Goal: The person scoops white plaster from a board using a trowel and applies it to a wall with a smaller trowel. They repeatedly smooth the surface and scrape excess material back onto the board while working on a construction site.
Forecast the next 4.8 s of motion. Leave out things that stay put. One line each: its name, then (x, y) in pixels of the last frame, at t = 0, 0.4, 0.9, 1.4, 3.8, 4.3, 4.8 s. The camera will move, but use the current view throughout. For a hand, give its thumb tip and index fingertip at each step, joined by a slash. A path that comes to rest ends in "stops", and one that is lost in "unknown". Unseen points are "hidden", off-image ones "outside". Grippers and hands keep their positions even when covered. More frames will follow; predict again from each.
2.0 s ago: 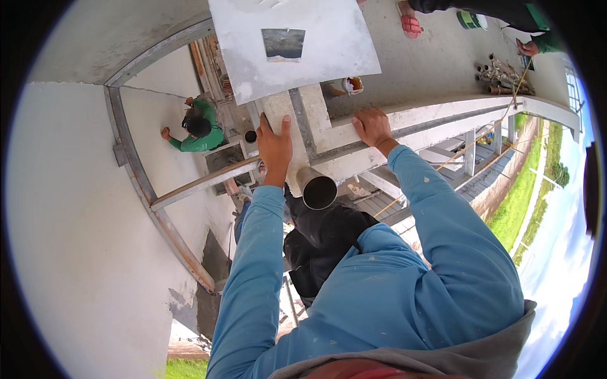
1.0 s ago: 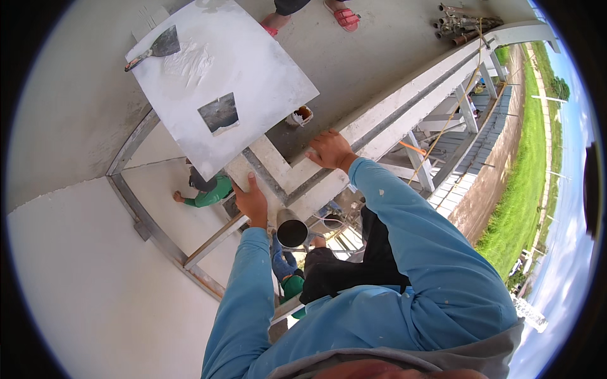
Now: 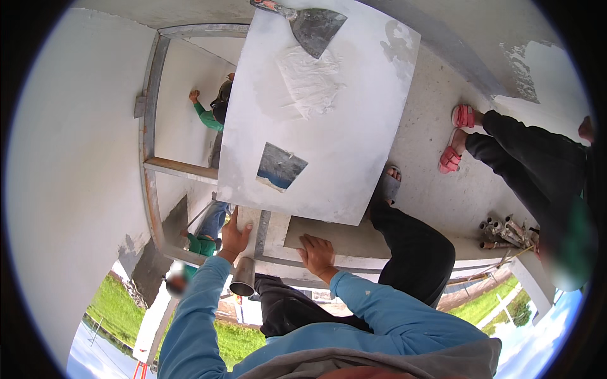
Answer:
left hand: (252, 221)/(236, 202) (241, 222)/(226, 209) (262, 222)/(239, 211) (409, 199)/(397, 183) unknown
right hand: (299, 248)/(303, 237) (315, 257)/(312, 243) unknown

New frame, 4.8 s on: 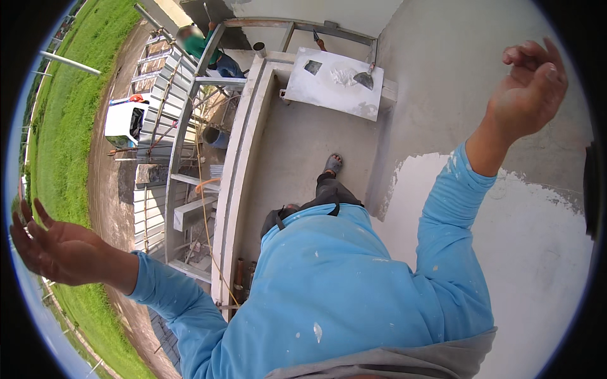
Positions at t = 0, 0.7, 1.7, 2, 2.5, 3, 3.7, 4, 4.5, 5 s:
wide putty knife with black and orange handle: (365, 78) (365, 78) (365, 78) (365, 78) (365, 78) (365, 78) (365, 78) (369, 83) (382, 91) (353, 82)
gray cylindrical cup: (259, 49) (259, 49) (259, 49) (262, 52) (273, 75) (273, 109) stops
right hand: (556, 70)/(537, 36) (385, 152)/(385, 152) (306, 169)/(306, 167) (336, 186)/(338, 183) (300, 135)/(302, 131) (310, 159)/(311, 158) (369, 80)/(366, 75) (376, 76)/(372, 72) (390, 101)/(390, 92) (360, 87)/(358, 84)

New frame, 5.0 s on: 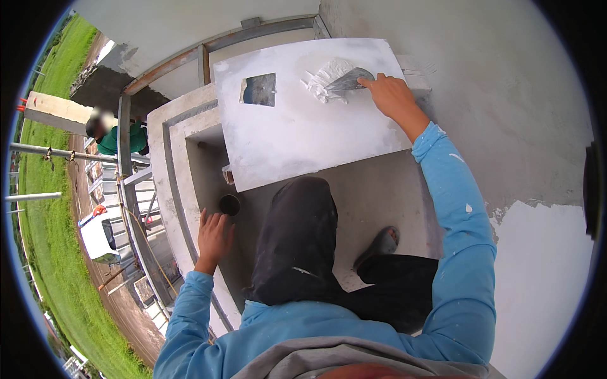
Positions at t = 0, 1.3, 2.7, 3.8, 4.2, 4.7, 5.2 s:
wide putty knife with black and orange handle: (353, 81) (450, 128) (473, 269) (428, 265) (431, 264) (444, 266) (493, 278)
left hand: (231, 226)/(226, 216) (229, 234)/(225, 224) (228, 192)/(226, 182) (349, 308)/(365, 304) (351, 306)/(366, 302) (347, 307)/(364, 303) (357, 298)/(367, 298)
right hand: (377, 87)/(365, 81) (449, 130)/(441, 123) (457, 262)/(460, 260) (421, 265)/(423, 264) (424, 264)/(425, 264) (444, 265)/(443, 264) (500, 260)/(498, 257)

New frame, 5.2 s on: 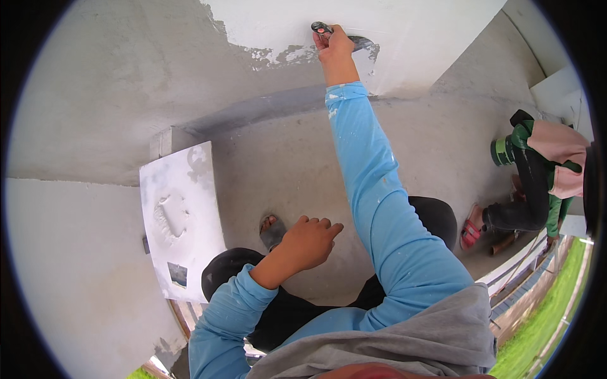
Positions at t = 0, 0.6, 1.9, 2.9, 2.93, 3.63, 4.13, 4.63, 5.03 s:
wide putty knife with black and orange handle: (351, 41) (351, 115) (338, 106) (323, 48) (318, 47) (323, 61) (357, 103) (362, 52) (326, 91)
left hand: (329, 243)/(337, 228) (323, 246)/(333, 233) (317, 252)/(315, 246) (312, 249)/(314, 245) (313, 251)/(314, 245) (315, 252)/(316, 248) (319, 252)/(318, 244) (311, 247)/(316, 242) (315, 249)/(320, 243)
right hand: (334, 29)/(332, 32) (352, 117)/(353, 118) (338, 105)/(340, 101) (304, 54)/(333, 49) (296, 61)/(325, 51) (304, 75)/(327, 62) (353, 105)/(354, 105) (348, 48)/(360, 46) (319, 95)/(330, 82)

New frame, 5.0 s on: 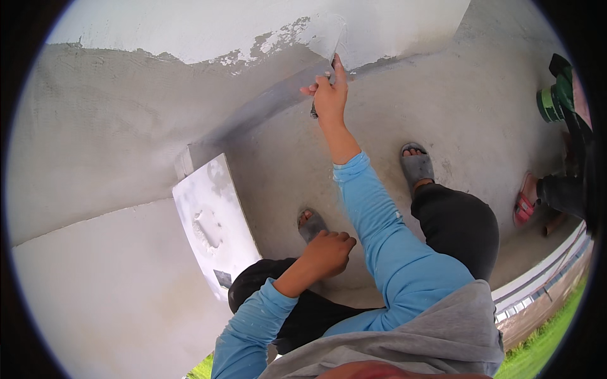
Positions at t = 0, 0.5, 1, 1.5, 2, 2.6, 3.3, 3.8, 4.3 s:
wide putty knife with black and orange handle: (330, 68) (368, 72) (303, 21) (369, 76) (353, 41) (198, 138) (145, 198) (155, 214) (151, 196)
small rectangular steel scraper with blue grip: (223, 279) (223, 279) (223, 279) (223, 279) (223, 279) (223, 279) (223, 279) (235, 276) (221, 229)
left hand: (344, 253)/(349, 245) (343, 254)/(351, 243) (341, 256)/(343, 250) (346, 260)/(352, 251) (344, 255)/(351, 246) (207, 177)/(231, 157) (172, 211)/(174, 210) (175, 227)/(174, 225) (171, 221)/(169, 207)
right hand: (321, 76)/(332, 56) (370, 73)/(371, 76) (273, 36)/(313, 24) (368, 81)/(369, 78) (339, 43)/(353, 37) (222, 152)/(212, 127) (231, 272)/(219, 270) (236, 278)/(223, 277) (219, 223)/(217, 211)

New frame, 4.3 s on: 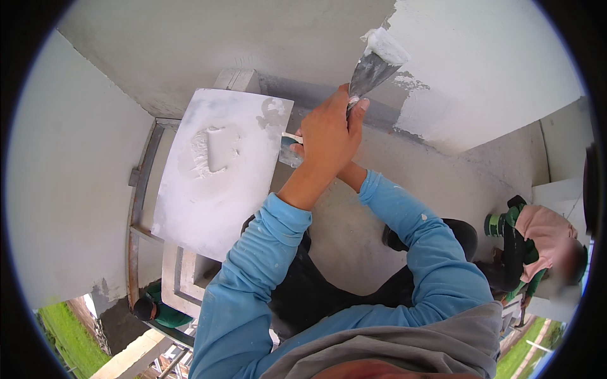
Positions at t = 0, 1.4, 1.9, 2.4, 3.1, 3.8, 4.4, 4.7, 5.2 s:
wide putty knife with black and orange handle: (371, 76) (405, 119) (369, 91) (363, 91) (367, 116) (323, 97) (345, 127) (345, 129) (347, 125)
small rectangular steel scraper with blue grip: (290, 151) (450, 130) (444, 132) (434, 125) (427, 130) (405, 120) (384, 137) (383, 126) (405, 73)
left hand: (362, 102)/(349, 92) (373, 133)/(400, 108) (347, 110)/(359, 83) (371, 114)/(361, 104) (378, 123)/(368, 154) (313, 97)/(329, 121) (346, 131)/(354, 152) (347, 134)/(354, 155) (346, 130)/(354, 150)
right hand: (290, 145)/(292, 135) (447, 132)/(440, 129) (450, 139)/(443, 126) (444, 131)/(438, 124) (436, 134)/(429, 128) (411, 123)/(404, 120) (384, 138)/(383, 138) (380, 119)/(383, 121) (402, 78)/(401, 80)

